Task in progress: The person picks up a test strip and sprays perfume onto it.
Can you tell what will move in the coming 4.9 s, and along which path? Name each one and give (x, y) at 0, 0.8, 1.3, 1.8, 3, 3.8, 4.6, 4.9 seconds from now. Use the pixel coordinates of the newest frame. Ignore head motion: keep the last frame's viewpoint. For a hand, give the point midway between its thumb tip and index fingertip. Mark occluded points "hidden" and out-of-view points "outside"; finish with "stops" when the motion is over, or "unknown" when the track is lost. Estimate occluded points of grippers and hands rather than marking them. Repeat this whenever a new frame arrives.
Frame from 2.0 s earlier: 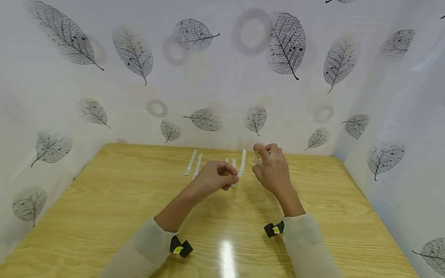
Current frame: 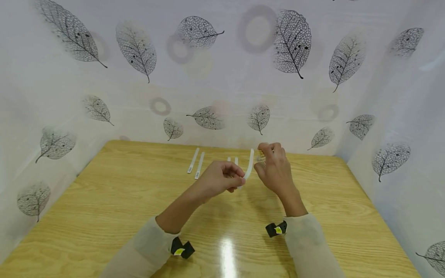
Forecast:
white paper test strip: (250, 168) (249, 167) (247, 166) (238, 165) (212, 171) (208, 170) (208, 171) (211, 161)
left hand: (244, 180) (244, 179) (242, 179) (234, 174) (208, 179) (204, 181) (204, 180) (210, 180)

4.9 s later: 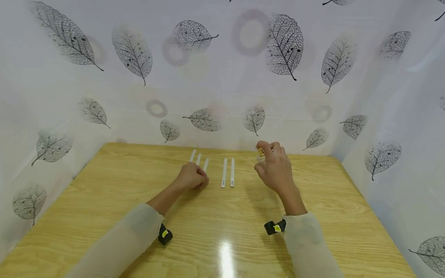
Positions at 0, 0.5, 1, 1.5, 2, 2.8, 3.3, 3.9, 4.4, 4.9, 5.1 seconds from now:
white paper test strip: (224, 173) (224, 173) (224, 173) (223, 170) (224, 169) (221, 165) (222, 162) (226, 156) (229, 154) (233, 153) (235, 153)
left hand: (207, 181) (218, 181) (222, 183) (225, 185) (225, 182) (221, 177) (221, 172) (224, 173) (228, 175) (231, 179) (233, 179)

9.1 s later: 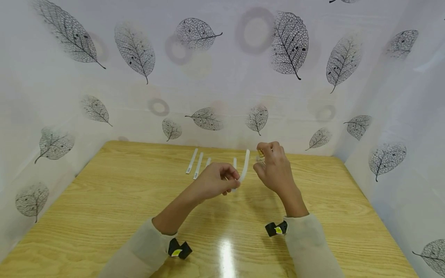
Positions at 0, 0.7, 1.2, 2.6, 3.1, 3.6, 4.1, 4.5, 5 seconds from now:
white paper test strip: (245, 167) (242, 166) (235, 163) (221, 164) (219, 165) (217, 165) (217, 164) (219, 158) (219, 158)
left hand: (239, 183) (236, 180) (229, 177) (217, 173) (215, 171) (212, 173) (212, 173) (213, 172) (219, 175)

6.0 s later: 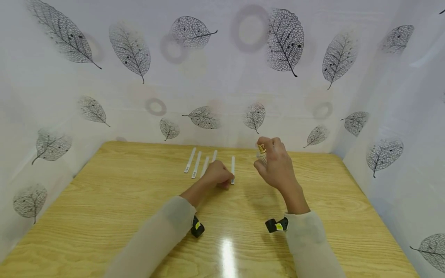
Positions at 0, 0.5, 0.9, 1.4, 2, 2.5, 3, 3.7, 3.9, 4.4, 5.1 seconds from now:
white paper test strip: (233, 169) (233, 169) (233, 168) (234, 168) (233, 164) (232, 162) (233, 162) (237, 163) (238, 163) (241, 164) (242, 164)
left hand: (232, 180) (233, 181) (230, 178) (230, 177) (229, 171) (227, 168) (226, 170) (229, 174) (230, 175) stops

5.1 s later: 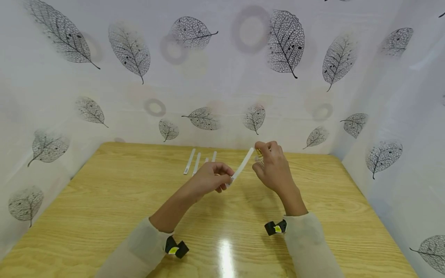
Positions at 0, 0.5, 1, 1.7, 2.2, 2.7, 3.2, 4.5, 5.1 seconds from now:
white paper test strip: (242, 165) (242, 166) (242, 166) (243, 168) (243, 167) (242, 168) (240, 168) (224, 170) (223, 172)
glass perfume bottle with gold sprayer: (260, 158) (260, 157) (261, 157) (260, 158) (260, 158) (260, 158) (259, 158) (257, 163) (256, 170)
left hand: (233, 178) (233, 179) (233, 179) (234, 180) (234, 180) (233, 180) (232, 179) (219, 178) (221, 181)
right hand: (257, 155) (258, 155) (258, 155) (257, 155) (257, 156) (257, 156) (257, 157) (250, 163) (250, 166)

